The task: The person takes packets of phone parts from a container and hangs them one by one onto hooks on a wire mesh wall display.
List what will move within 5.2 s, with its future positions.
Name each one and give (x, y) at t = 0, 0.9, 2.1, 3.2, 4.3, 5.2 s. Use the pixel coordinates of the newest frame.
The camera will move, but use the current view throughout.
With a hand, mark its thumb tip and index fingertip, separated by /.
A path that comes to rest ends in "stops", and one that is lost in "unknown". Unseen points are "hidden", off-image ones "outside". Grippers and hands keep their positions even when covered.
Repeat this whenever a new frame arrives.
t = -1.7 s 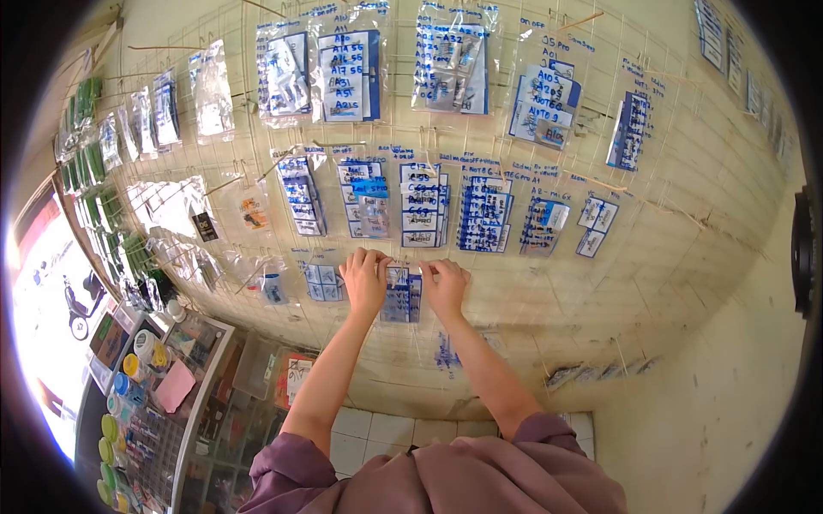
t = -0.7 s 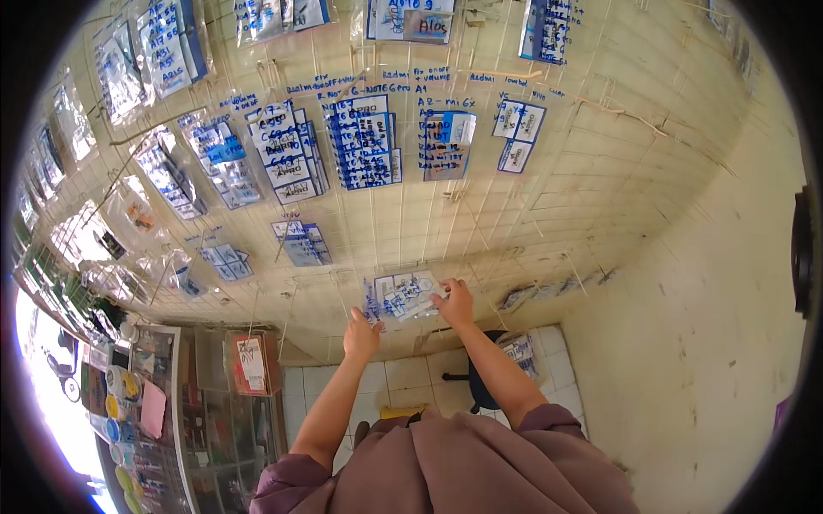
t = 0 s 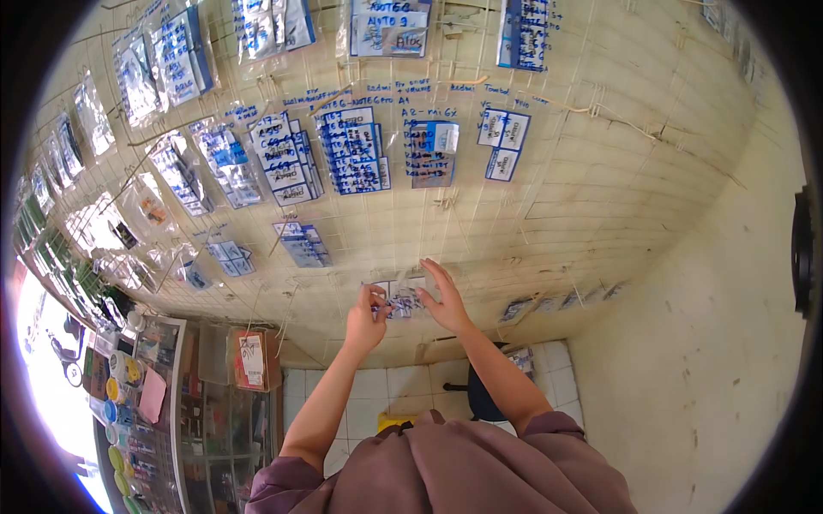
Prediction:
small grey packet labelled Vivo: (401, 299) (464, 284) (443, 232) stops
clear packet with white cards and blue writing: hidden (394, 301) (407, 295) (393, 290) (269, 382) (252, 348)
left hand: (387, 309)/(381, 294) (446, 264)/(452, 257) (388, 304)/(382, 288) (355, 305)/(354, 297) (243, 376)/(236, 369) (233, 355)/(232, 342)
right hand: (417, 292)/(424, 264) (487, 258)/(489, 257) (430, 293)/(439, 281) (428, 299)/(431, 294) (272, 370)/(270, 367) (258, 338)/(248, 338)

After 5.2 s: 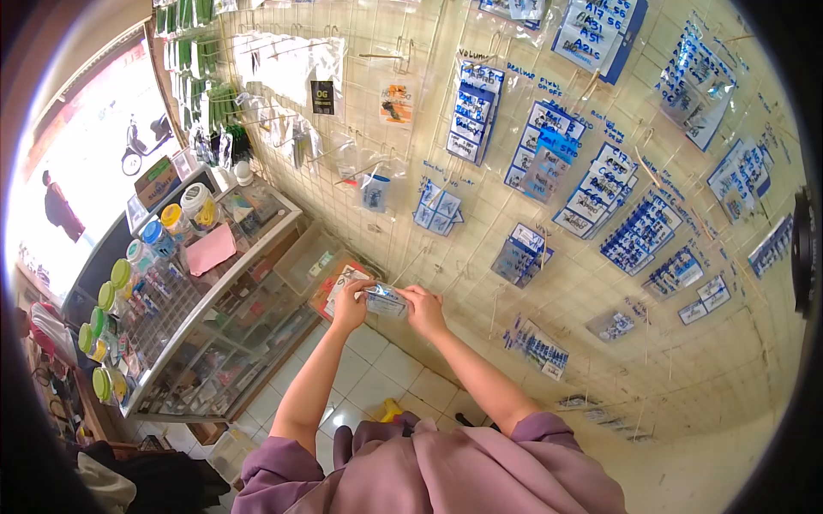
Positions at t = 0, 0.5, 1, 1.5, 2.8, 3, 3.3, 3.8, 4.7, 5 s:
clear packet with white cards and blue writing: (385, 301) (391, 298) (415, 265) stops
small packet with dense blue writing: (536, 347) (536, 347) (536, 347) (536, 347) (530, 344) (531, 342) (532, 344) (455, 341) (420, 323) (429, 315)
left hand: (365, 296)/(373, 284) (371, 287)/(381, 275) (406, 259)/(411, 244) (412, 259)/(413, 243) (514, 351)/(509, 339) (521, 350)/(519, 338) (518, 349)/(527, 339) (443, 337)/(451, 330) (408, 302)/(405, 301) (422, 291)/(422, 288)
right hand: (407, 301)/(396, 293) (415, 294)/(405, 284) (429, 277)/(428, 257) (425, 275)/(427, 257) (538, 356)/(554, 341) (530, 361)/(551, 326) (535, 355)/(547, 317) (475, 339)/(474, 328) (433, 313)/(436, 314) (451, 304)/(454, 305)

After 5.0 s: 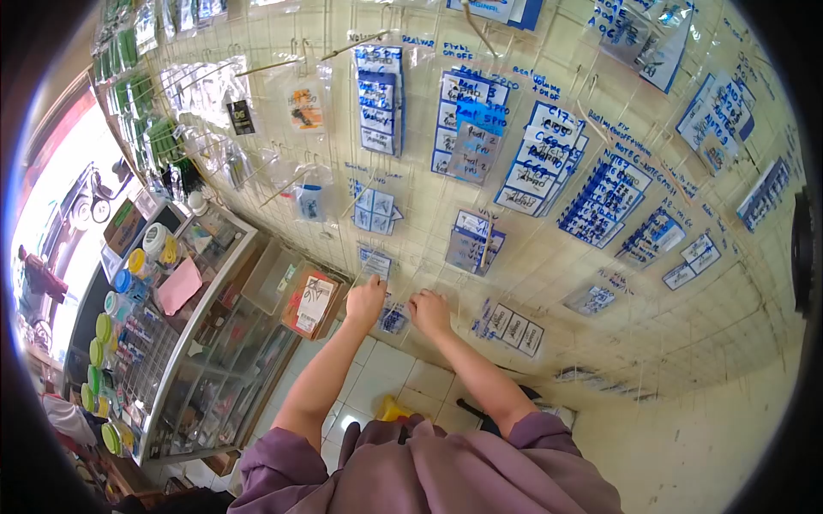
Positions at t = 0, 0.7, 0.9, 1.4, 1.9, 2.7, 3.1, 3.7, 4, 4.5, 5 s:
small packet with dense blue writing: (392, 317) (414, 283) (405, 275) (405, 280) (404, 279) (416, 285) stops
clear packet with three white Apro cards: (512, 328) (512, 328) (512, 328) (512, 328) (512, 328) (512, 328) (503, 326) (500, 333) (504, 345) (492, 360) (446, 362)
left hand: (377, 295)/(377, 292) (402, 266)/(400, 261) (400, 279)/(393, 280) (404, 295)/(402, 302) (406, 291)/(404, 299) (457, 362)/(454, 359) (503, 348)/(500, 351) (500, 347)/(489, 346) (498, 364)/(481, 356) (480, 372)/(476, 367) (439, 350)/(436, 345)
right hand: (409, 304)/(413, 304) (426, 280)/(430, 273) (415, 282)/(414, 270) (412, 282)/(409, 273) (415, 281)/(411, 271) (476, 336)/(478, 322) (518, 335)/(528, 318) (513, 340)/(527, 319) (518, 342)/(533, 329) (513, 364)/(523, 363) (467, 353)/(480, 337)

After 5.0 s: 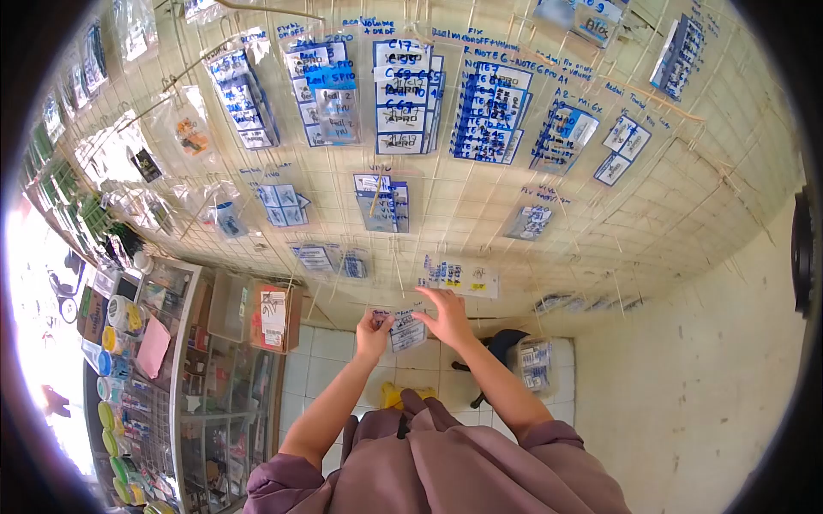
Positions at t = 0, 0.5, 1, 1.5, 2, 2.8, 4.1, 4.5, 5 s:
clear packet with three white Apro cards: (405, 329) (404, 312) (399, 301) (396, 298) (400, 296) (397, 266) stops
left hand: (392, 319)/(388, 315) (391, 302)/(388, 299) (385, 293)/(382, 292) (385, 292)/(379, 291) (390, 296)/(395, 289) (385, 254)/(383, 254) (389, 305)/(384, 304) (425, 290)/(420, 294) (427, 287)/(422, 290)
right hand: (414, 312)/(421, 292) (413, 295)/(415, 296) (410, 287)/(413, 287) (409, 286)/(410, 285) (409, 283)/(410, 283) (406, 253)/(411, 254) (445, 277)/(444, 266) (464, 286)/(471, 265) (460, 287)/(466, 256)

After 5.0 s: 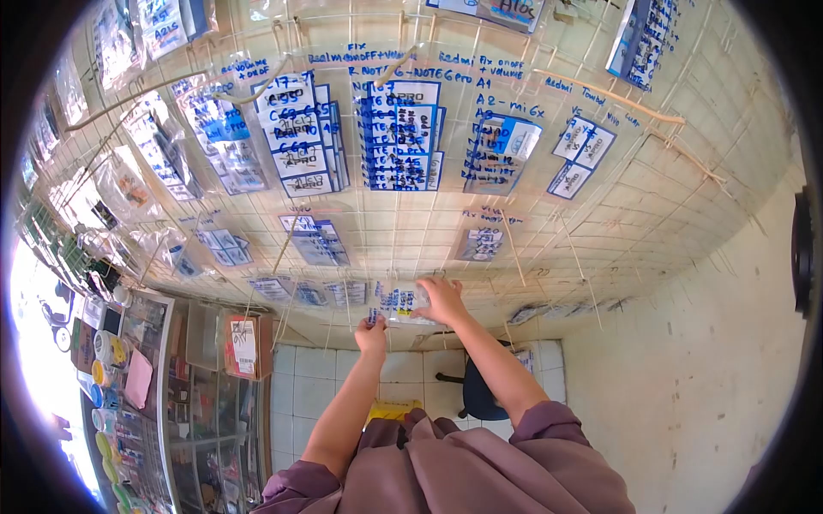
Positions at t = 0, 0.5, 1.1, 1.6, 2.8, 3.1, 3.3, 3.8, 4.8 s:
clear packet with yellow-marked parts: (406, 303) (413, 310) (403, 317) (419, 351) (573, 324) (576, 319) (575, 315) (573, 303) (565, 287)
left hand: (381, 315)/(378, 318) (376, 316)/(370, 319) (380, 323)/(377, 325) (397, 344)/(397, 346) (553, 319)/(571, 284) (558, 318)/(572, 284) (556, 316)/(569, 280) (554, 311)/(567, 274) (554, 300)/(562, 259)
right hand: (413, 315)/(418, 282) (412, 295)/(417, 287) (415, 314)/(422, 308) (433, 348)/(437, 345) (589, 310)/(595, 291) (589, 307)/(598, 288) (589, 303)/(597, 286) (589, 296)/(596, 277) (585, 284)/(591, 264)

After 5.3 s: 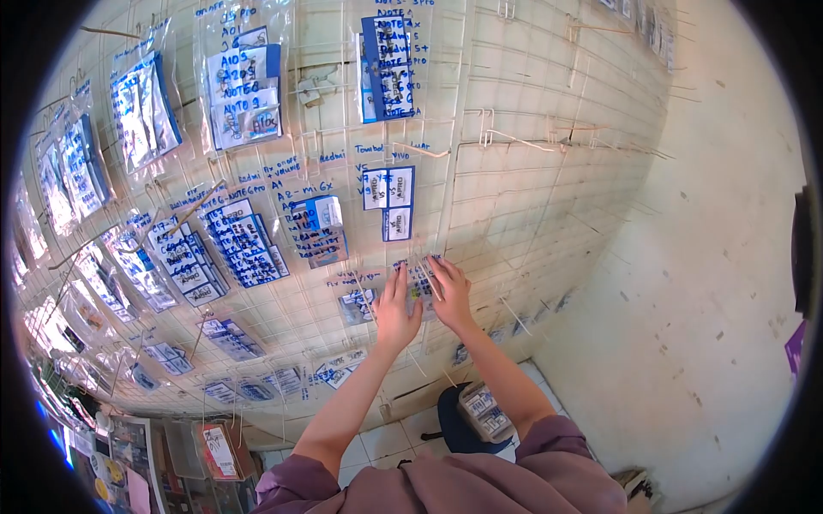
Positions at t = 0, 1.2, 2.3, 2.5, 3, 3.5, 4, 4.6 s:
clear packet with skewed white cards: (337, 370) (337, 370) (366, 393) (365, 415) (336, 413) (336, 411) (333, 408) (340, 410)
left hand: (419, 302)/(401, 266) (366, 394)/(364, 390) (350, 405)/(350, 402) (342, 423)/(341, 420) (312, 412)/(312, 413) (310, 405)/(313, 409) (305, 401)/(309, 406) (314, 405)/(308, 409)
right hand: (431, 282)/(430, 259) (373, 365)/(370, 349) (364, 377)/(374, 350) (338, 394)/(340, 369) (326, 402)/(331, 400) (325, 397)/(331, 397) (320, 394)/(325, 393) (327, 391)/(333, 389)

